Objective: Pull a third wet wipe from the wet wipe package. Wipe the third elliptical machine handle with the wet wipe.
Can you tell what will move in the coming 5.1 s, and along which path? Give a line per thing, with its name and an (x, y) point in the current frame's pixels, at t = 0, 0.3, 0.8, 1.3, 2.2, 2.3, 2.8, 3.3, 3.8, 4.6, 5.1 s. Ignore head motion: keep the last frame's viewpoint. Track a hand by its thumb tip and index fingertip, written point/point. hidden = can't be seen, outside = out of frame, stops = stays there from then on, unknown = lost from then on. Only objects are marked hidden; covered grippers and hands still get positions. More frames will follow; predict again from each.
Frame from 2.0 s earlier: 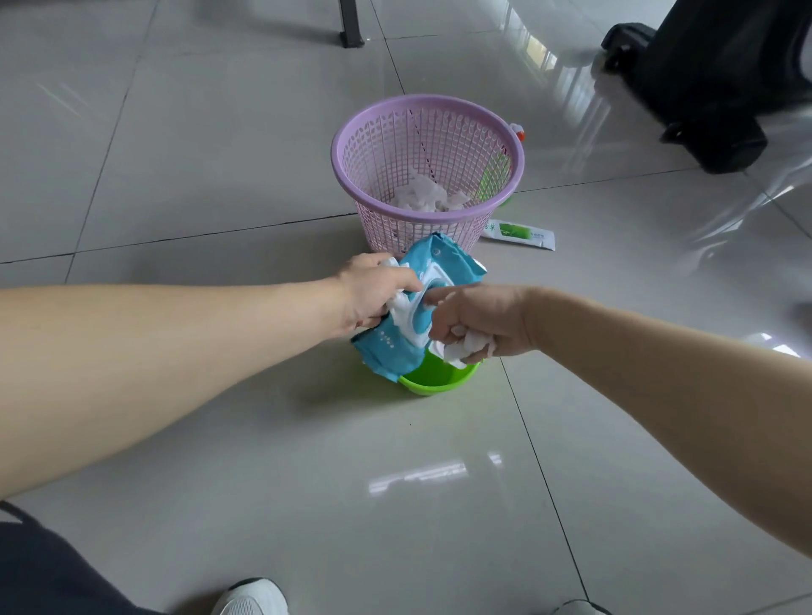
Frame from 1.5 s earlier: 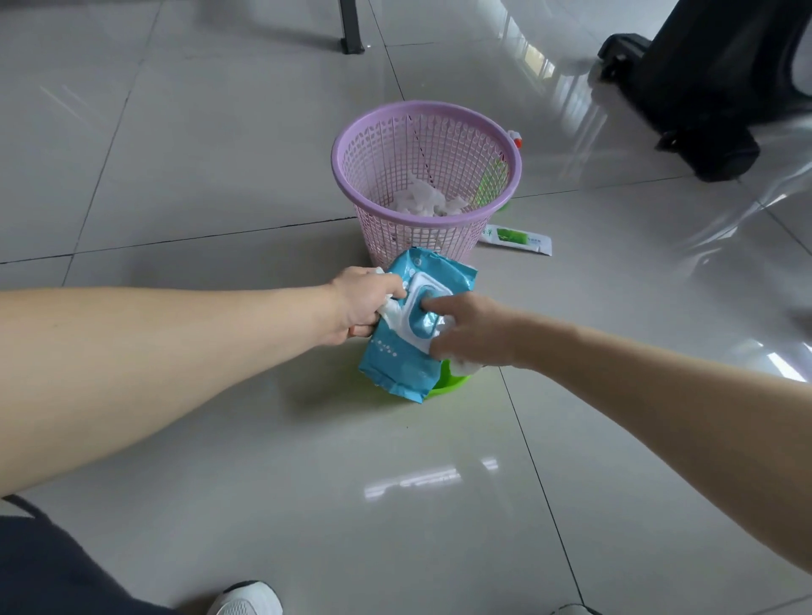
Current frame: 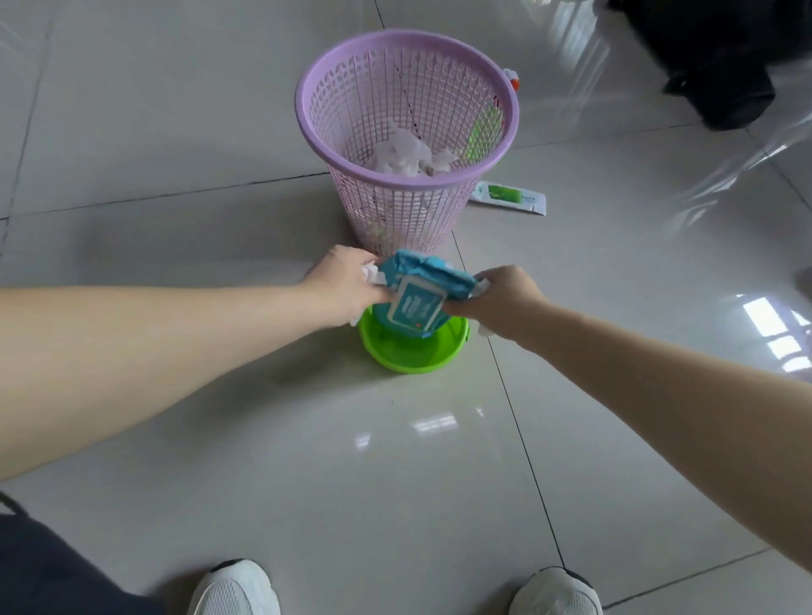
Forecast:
white wet wipe: (483, 289) (513, 302) hidden hidden hidden hidden outside outside outside outside outside
crumpled wad of used wipes: (372, 274) (354, 280) hidden hidden hidden outside outside outside outside outside outside
left hand: (398, 295)/(386, 279) (368, 288)/(355, 295) unknown
right hand: (445, 304)/(462, 299) (497, 301)/(498, 308) unknown

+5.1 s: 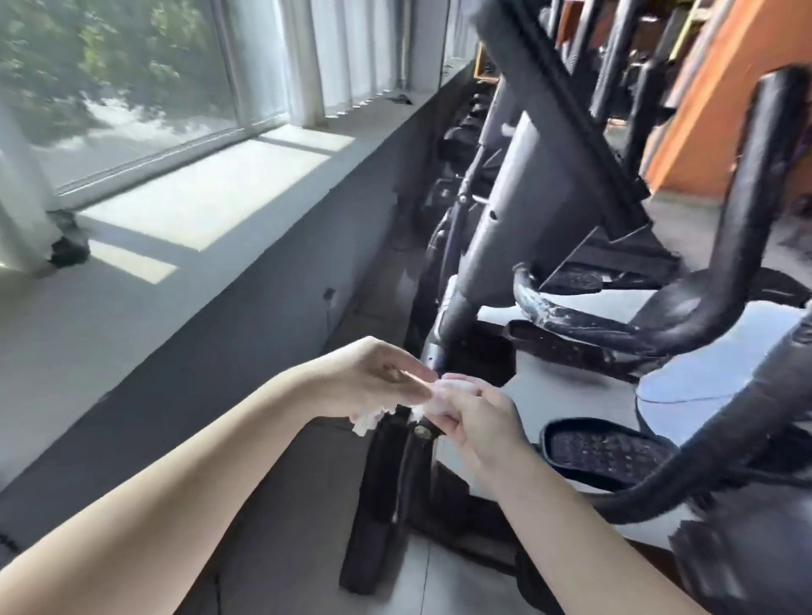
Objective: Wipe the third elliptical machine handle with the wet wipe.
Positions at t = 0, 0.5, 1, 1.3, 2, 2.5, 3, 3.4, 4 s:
white wet wipe: (444, 389) (509, 315) (562, 321) (666, 337) (641, 331) (653, 319) (622, 315) (621, 318) (614, 343)
crumpled wad of used wipes: (369, 420) (454, 315) (499, 298) (529, 314) hidden hidden hidden hidden hidden
left hand: (429, 392)/(439, 382) (511, 304)/(503, 306) (545, 301)/(558, 300) (569, 307)/(576, 310) (564, 304)/(542, 298) (541, 277)/(530, 268) (539, 279)/(521, 270) (533, 280)/(511, 278) (536, 288)/(533, 297)
right hand: (433, 402)/(437, 387) (520, 313)/(536, 317) (590, 328)/(591, 316) (666, 344)/(653, 343) (637, 341)/(640, 327) (656, 326)/(644, 320) (622, 322)/(617, 317) (614, 332)/(609, 314) (600, 346)/(597, 340)

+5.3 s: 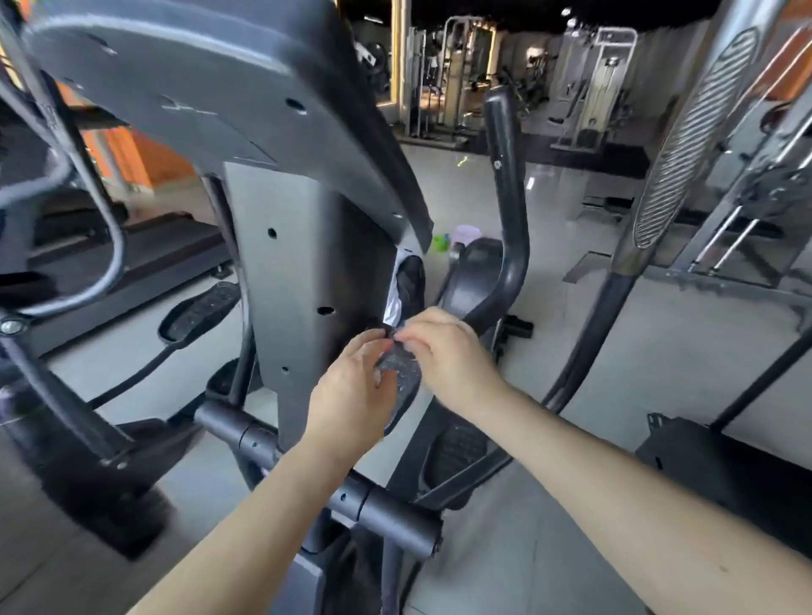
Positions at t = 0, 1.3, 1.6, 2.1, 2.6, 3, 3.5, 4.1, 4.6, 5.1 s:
white wet wipe: (398, 337) (373, 338) (419, 356) (390, 354) (463, 355) (422, 366) (396, 371) (429, 355) (380, 359) (434, 341)
crumpled wad of used wipes: hidden hidden hidden hidden (378, 364) (377, 361) (374, 362) (373, 387) (355, 384) hidden
left hand: (384, 369)/(393, 341) (360, 366)/(373, 346) (370, 364)/(375, 341) (370, 358)/(383, 337) (371, 361)/(384, 343) (367, 362)/(382, 340) (372, 364)/(384, 342) (395, 377)/(407, 372) (364, 374)/(372, 364) (387, 355)/(389, 335)
right hand: (413, 344)/(399, 338) (370, 337)/(373, 340) (431, 352)/(432, 362) (412, 366)/(401, 367) (460, 360)/(466, 354) (425, 365)/(436, 365) (396, 375)/(398, 378) (430, 353)/(436, 343) (401, 349)/(388, 362) (440, 331)/(432, 335)

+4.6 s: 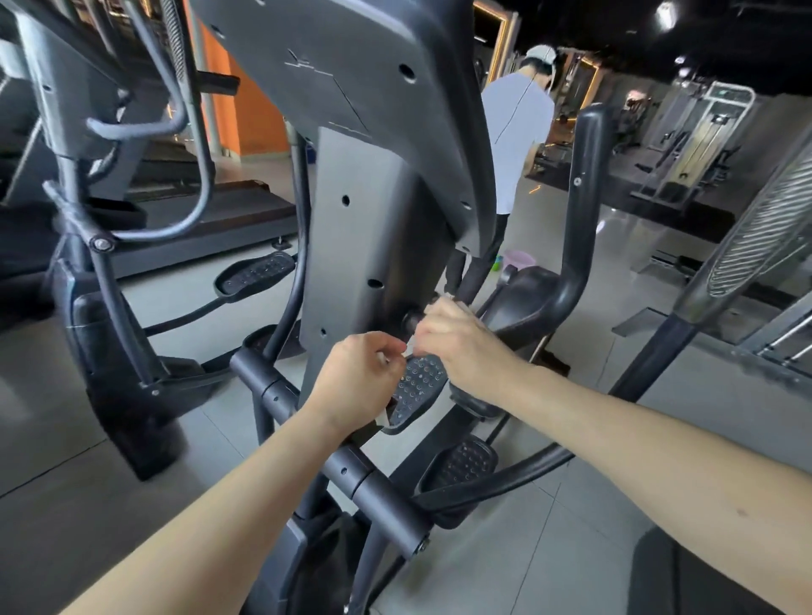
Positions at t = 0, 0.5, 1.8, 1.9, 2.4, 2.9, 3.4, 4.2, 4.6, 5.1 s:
white wet wipe: (414, 345) (470, 340) (547, 328) (528, 333) (477, 345) (460, 338) (478, 347) (507, 361) (489, 362) (526, 433)
crumpled wad of used wipes: (384, 361) hidden hidden hidden hidden hidden hidden hidden hidden (493, 420)
left hand: (395, 354)/(404, 347) (421, 342)/(427, 324) (414, 352)/(418, 324) (410, 354)/(416, 327) (408, 355)/(418, 330) (404, 352)/(416, 331) (388, 354)/(396, 326) (412, 357)/(419, 331) (414, 360)/(423, 334) (505, 414)/(516, 412)
right hand: (435, 341)/(420, 350) (479, 332)/(470, 334) (536, 325)/(526, 328) (523, 334)/(516, 332) (489, 352)/(485, 352) (467, 341)/(463, 339) (442, 347)/(425, 350) (517, 363)/(509, 363) (477, 365)/(489, 362) (528, 422)/(534, 428)

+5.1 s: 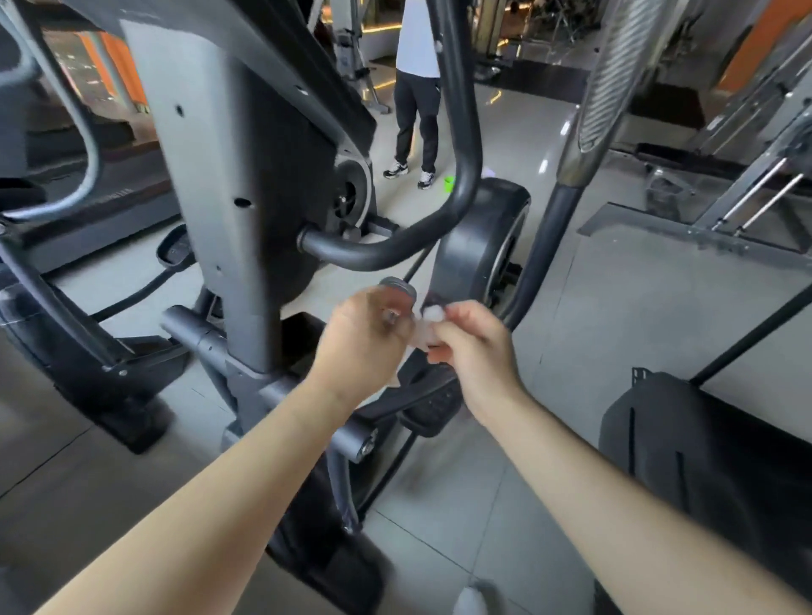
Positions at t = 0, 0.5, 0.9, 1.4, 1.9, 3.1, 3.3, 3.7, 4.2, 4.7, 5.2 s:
white wet wipe: (428, 326) (607, 296) (583, 228) (480, 200) (425, 191) (441, 205) (443, 206) (333, 227) (374, 246) (353, 234) (374, 256)
crumpled wad of used wipes: (392, 320) (587, 308) (578, 241) (497, 222) (441, 199) (498, 192) stops
left hand: (403, 312)/(414, 308) (615, 301)/(602, 302) (594, 227)/(594, 234) (478, 194)/(477, 201) (429, 190)/(432, 184) (471, 184)/(474, 184) stops
right hand: (431, 316)/(437, 320) (604, 295)/(604, 291) (575, 224)/(577, 223) (476, 191)/(473, 192) (425, 201)/(425, 193) (436, 219)/(445, 197) (439, 216)/(444, 201) (338, 239)/(338, 224) (382, 263)/(385, 244) (350, 233)/(356, 239) (378, 263)/(380, 254)

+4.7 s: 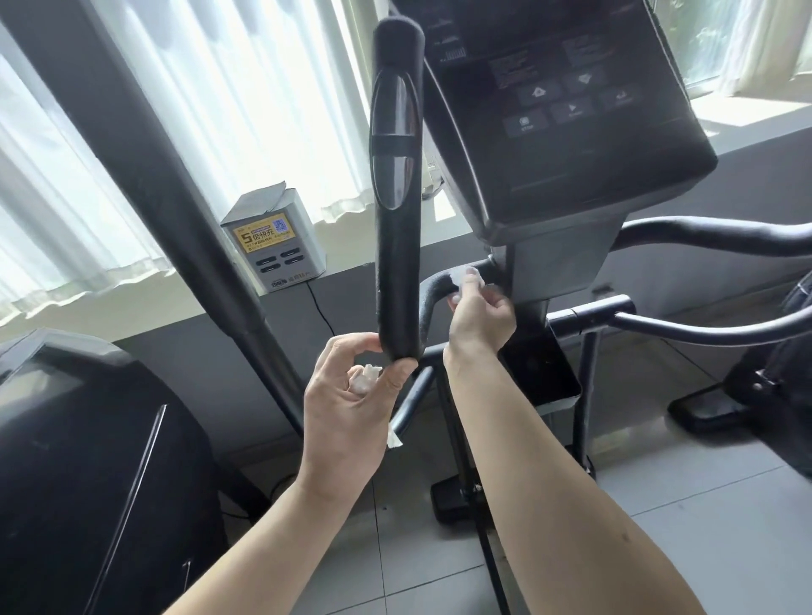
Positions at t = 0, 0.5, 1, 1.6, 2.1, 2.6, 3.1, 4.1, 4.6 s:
white wet wipe: (462, 278) (445, 301) (435, 321) (446, 285) (438, 324) (430, 306) (435, 333) (397, 374) (379, 261)
crumpled wad of used wipes: (365, 379) (366, 378) (367, 376) (367, 377) (366, 377) (366, 379) (359, 387) (351, 387) (344, 405)
left hand: (408, 358)/(394, 346) (410, 360)/(394, 346) (409, 361)/(392, 348) (409, 360)/(392, 346) (407, 362)/(389, 349) (407, 361)/(387, 349) (394, 358)/(394, 344) (369, 375)/(377, 350) (330, 326)/(356, 325)
right hand: (466, 278)/(468, 290) (435, 300)/(443, 305) (431, 316)/(431, 317) (449, 281)/(446, 281) (433, 315)/(431, 314) (439, 312)/(429, 305) (441, 328)/(434, 325) (388, 377)/(392, 364) (375, 261)/(370, 257)

